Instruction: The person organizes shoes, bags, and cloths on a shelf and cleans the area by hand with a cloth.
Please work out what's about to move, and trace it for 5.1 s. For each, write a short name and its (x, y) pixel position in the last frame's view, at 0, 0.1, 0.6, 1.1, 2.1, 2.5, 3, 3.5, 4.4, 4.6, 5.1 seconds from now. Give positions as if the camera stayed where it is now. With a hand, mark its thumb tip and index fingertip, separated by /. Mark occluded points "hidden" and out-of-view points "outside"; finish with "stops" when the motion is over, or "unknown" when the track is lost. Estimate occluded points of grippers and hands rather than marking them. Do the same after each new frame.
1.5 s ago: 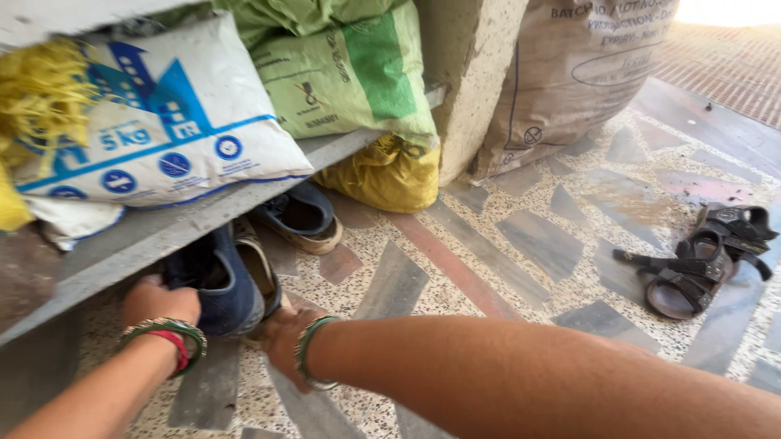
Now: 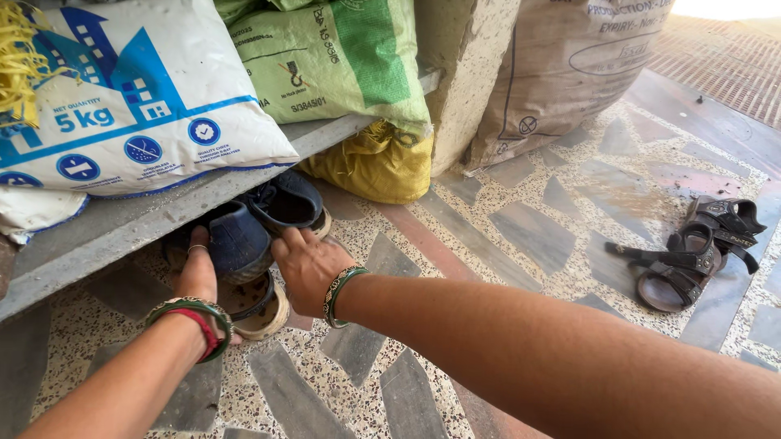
blue sneaker: (232, 241) (242, 247) (249, 235) (251, 233) (258, 235) (253, 238) (231, 232) (274, 230) (232, 240) (255, 230) (250, 229)
blue sneaker: (287, 202) (293, 204) (293, 204) (292, 201) (301, 212) (303, 217) (292, 210) (331, 197) (274, 213) (292, 202) (299, 200)
tan sandal: (259, 310) (259, 310) (249, 273) (265, 298) (270, 298) (270, 294) (252, 268) (293, 256) (245, 275) (267, 263) (271, 259)
left hand: (196, 234)/(202, 274) (214, 224)/(213, 252) (224, 229)/(230, 243) (230, 230)/(220, 251) (226, 232)/(237, 267) (226, 221)/(255, 244) (203, 207)/(228, 226) (244, 210)/(211, 236) (231, 210)/(172, 223) (245, 204)/(190, 225) (231, 201)/(205, 213)
right hand: (296, 279)/(283, 247) (290, 304)/(292, 256) (270, 315)/(251, 285) (336, 277)/(315, 219) (309, 301)/(316, 249) (312, 310)/(306, 261) (294, 265)/(296, 265) (366, 223)/(364, 214) (268, 273)/(297, 228) (284, 250)/(320, 212) (307, 265)/(311, 238)

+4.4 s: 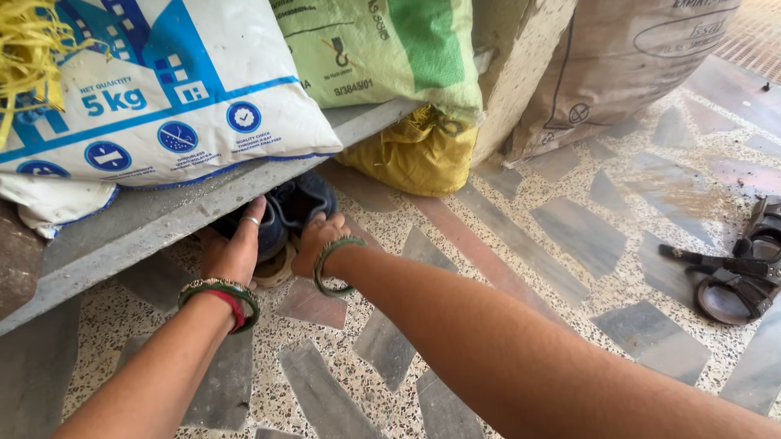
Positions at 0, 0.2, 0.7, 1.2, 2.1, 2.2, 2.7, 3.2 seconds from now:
blue sneaker: (262, 229) (285, 219) (279, 218) (264, 218) (234, 237) (234, 237) hidden hidden
blue sneaker: (305, 201) (324, 190) (333, 188) (336, 193) (299, 211) (299, 211) hidden hidden
tan sandal: (275, 266) (296, 254) (300, 250) (276, 245) stops
left hand: (264, 199)/(200, 210) (279, 192)/(219, 213) (262, 189)/(233, 200) (303, 225)/(271, 262) outside unknown
right hand: (298, 265)/(327, 217) (315, 241)/(351, 202) (340, 258)/(343, 229) (372, 252)/(366, 232) outside unknown

